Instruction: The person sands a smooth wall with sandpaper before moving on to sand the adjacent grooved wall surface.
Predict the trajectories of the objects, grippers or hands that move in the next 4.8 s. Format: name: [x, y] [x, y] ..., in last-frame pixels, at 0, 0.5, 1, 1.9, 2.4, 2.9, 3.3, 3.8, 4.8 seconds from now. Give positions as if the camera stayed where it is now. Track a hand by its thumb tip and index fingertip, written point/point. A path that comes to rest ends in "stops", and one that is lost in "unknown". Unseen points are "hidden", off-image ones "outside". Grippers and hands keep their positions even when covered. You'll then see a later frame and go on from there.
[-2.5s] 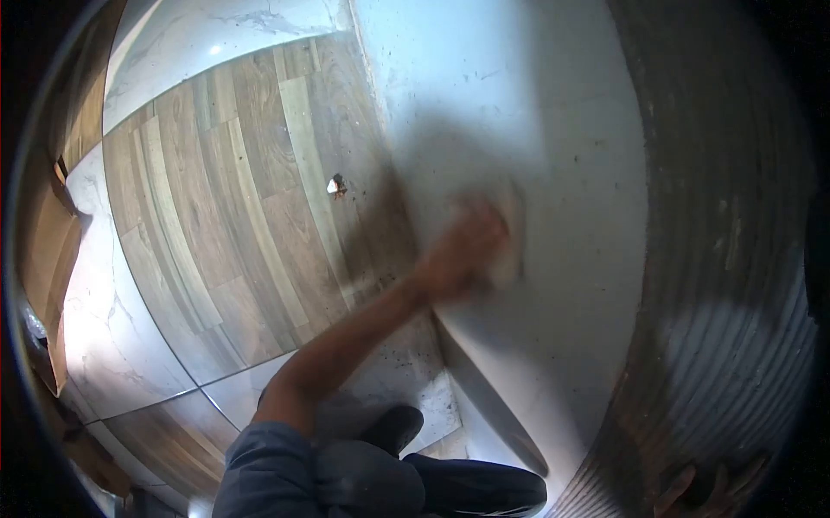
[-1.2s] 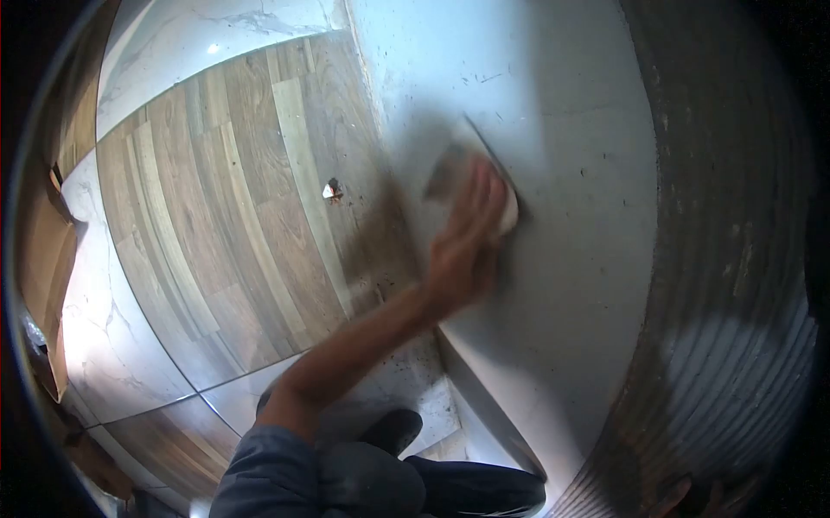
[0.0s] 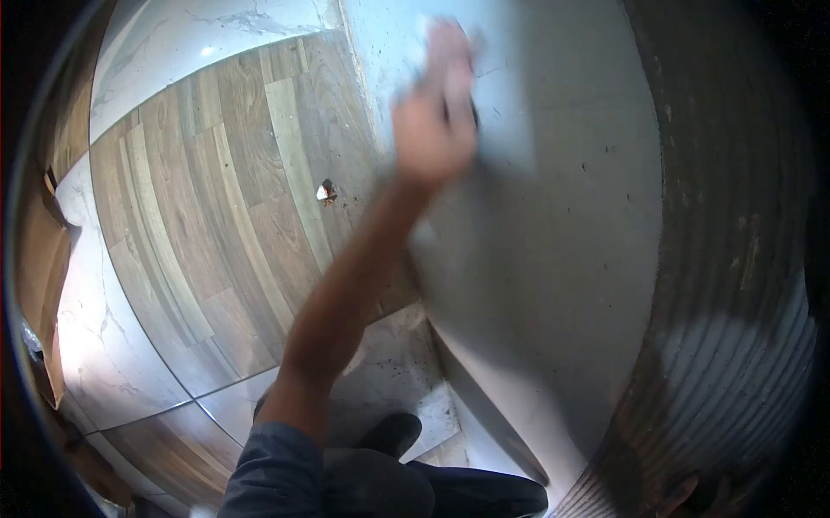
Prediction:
folded sheet of sandpaper: [444, 52] [515, 74] [557, 131] [593, 268] [553, 361] [431, 197] [479, 302] [499, 360] outside
left hand: [468, 81]/[476, 76] [532, 102]/[544, 84] [578, 163]/[590, 135] [570, 337]/[598, 304] [545, 391]/[560, 391] [464, 288]/[470, 259] [463, 310]/[472, 284] [478, 374]/[494, 368] outside

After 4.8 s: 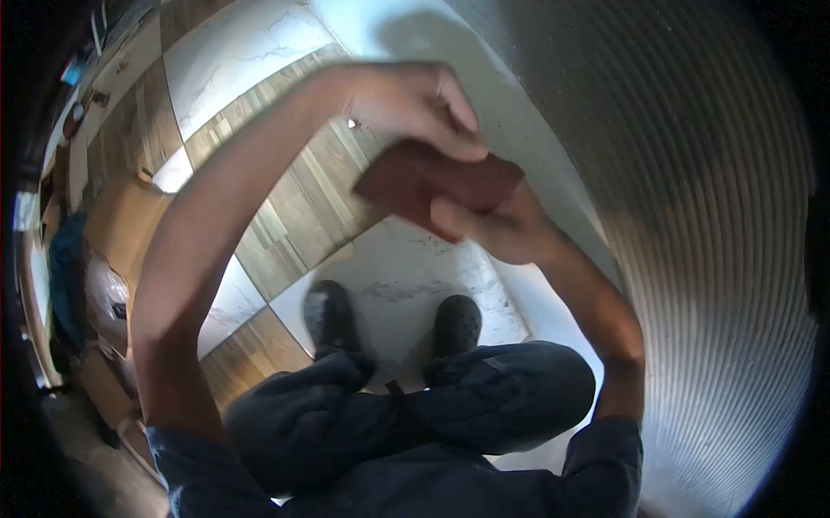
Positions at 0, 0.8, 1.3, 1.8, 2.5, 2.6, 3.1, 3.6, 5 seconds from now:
folded sheet of sandpaper: [434, 184] [452, 120] [420, 71] [446, 109] [455, 105] [470, 174] [435, 111] [428, 113] [518, 121]
left hand: [477, 169]/[471, 164] [305, 152]/[329, 151] [341, 141]/[361, 144] [321, 159]/[343, 163] [304, 167]/[326, 169] [308, 165]/[331, 167] [370, 162]/[375, 173] [418, 101]/[401, 116] [386, 133]/[403, 164]
right hand: [428, 225]/[420, 184] [469, 163]/[460, 137] [426, 99]/[416, 82] [455, 128]/[444, 112] [462, 107]/[444, 92] [467, 150]/[450, 136] [437, 142]/[427, 121] [435, 138]/[422, 116] [505, 152]/[491, 113]

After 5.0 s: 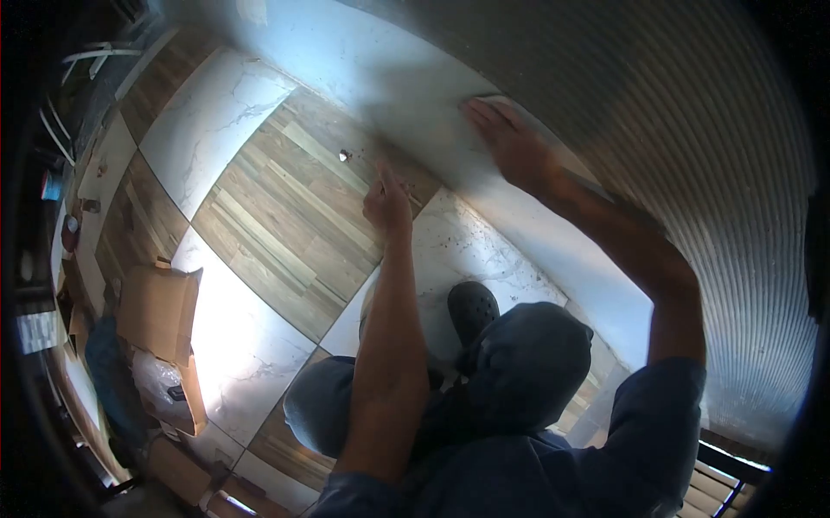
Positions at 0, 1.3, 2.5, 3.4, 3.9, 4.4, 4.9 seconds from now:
folded sheet of sandpaper: [493, 111] [519, 181] [502, 180] [478, 140] [457, 107] [479, 114] [411, 74]
left hand: [380, 159]/[404, 182] [532, 207]/[527, 180] [513, 191]/[497, 172] [499, 153]/[476, 133] [509, 139]/[471, 95] [508, 124]/[480, 91] [480, 86]/[448, 67]
right hand: [491, 143]/[467, 112] [581, 230]/[574, 202] [722, 180]/[730, 147] [726, 185]/[733, 156] [730, 190]/[734, 163] [693, 143]/[705, 131] [696, 157]/[705, 143]

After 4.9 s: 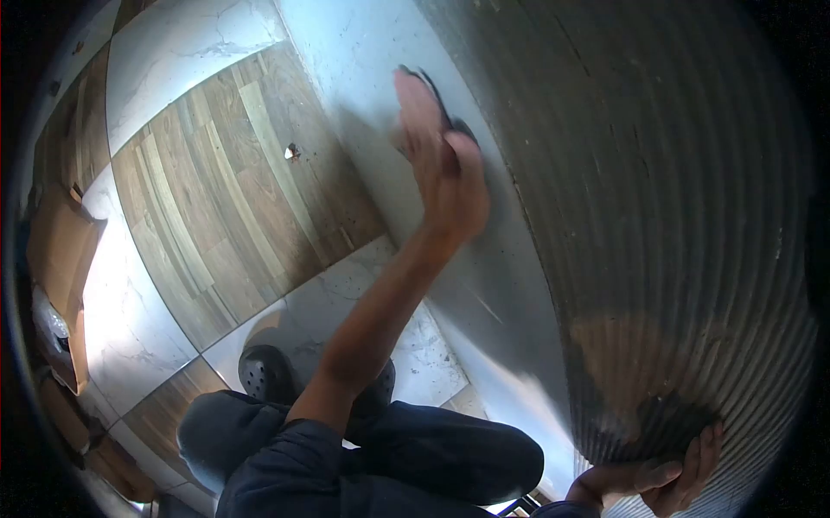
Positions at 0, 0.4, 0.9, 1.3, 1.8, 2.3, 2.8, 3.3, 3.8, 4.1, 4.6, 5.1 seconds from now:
folded sheet of sandpaper: [418, 114] [491, 183] [431, 136] [416, 110] [470, 210] [451, 168] [473, 202] [470, 215] [453, 183] [460, 185] [382, 50] [389, 53]
left hand: [500, 185]/[472, 131] [560, 257]/[499, 157] [467, 137]/[430, 78] [477, 123]/[434, 49] [521, 246]/[513, 193] [496, 194]/[485, 134] [522, 247]/[520, 200] [515, 244]/[509, 194] [500, 207]/[495, 155] [502, 201]/[494, 154] [417, 22]/[400, 0] [438, 47]/[410, 9]

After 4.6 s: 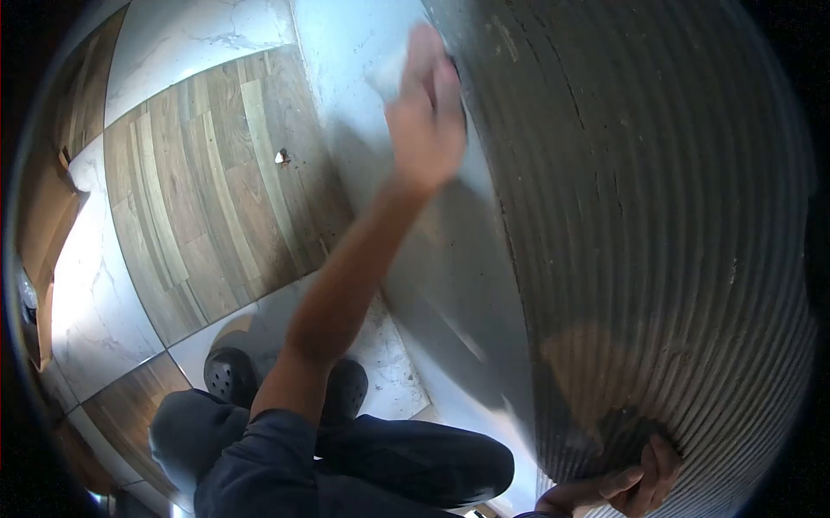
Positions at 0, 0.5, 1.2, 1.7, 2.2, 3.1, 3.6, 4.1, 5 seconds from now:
folded sheet of sandpaper: [402, 75] [410, 80] [434, 147] [467, 249] [463, 260] [462, 235] [460, 224] [484, 284] [489, 334]
left hand: [440, 57]/[426, 31] [455, 82]/[436, 43] [497, 234]/[489, 188] [508, 273]/[502, 227] [509, 290]/[512, 248] [500, 262]/[493, 218] [510, 249]/[500, 204] [521, 314]/[521, 272] [516, 375]/[528, 348]

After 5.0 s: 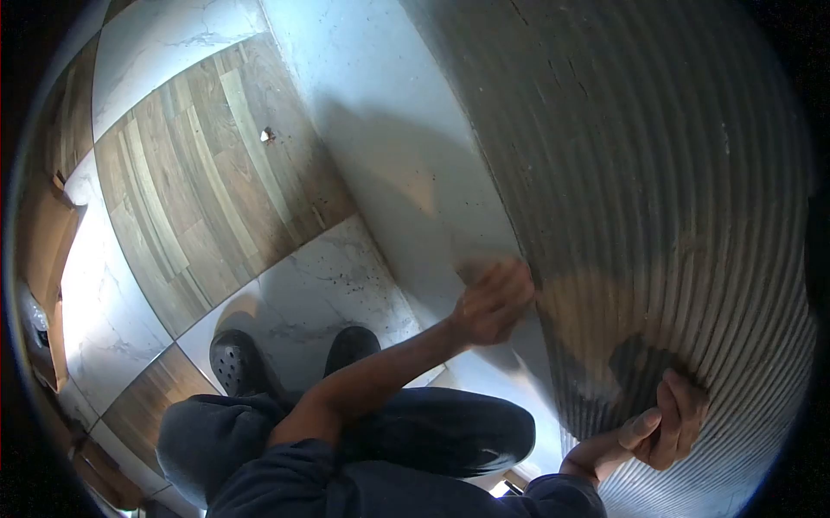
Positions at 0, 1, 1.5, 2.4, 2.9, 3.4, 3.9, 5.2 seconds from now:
folded sheet of sandpaper: [486, 272] [411, 116] [441, 160] [400, 58] outside outside outside [400, 65]
left hand: [521, 315]/[529, 282] [450, 118]/[442, 89] [479, 177]/[472, 129] [435, 55]/[416, 32] outside outside outside [438, 70]/[423, 49]
right hand: [657, 415]/[667, 386] [655, 415]/[666, 383] [657, 416]/[669, 386] [703, 391]/[703, 371] [752, 327]/[756, 304] [755, 305]/[755, 294] [750, 304]/[749, 299] [749, 329]/[747, 322]

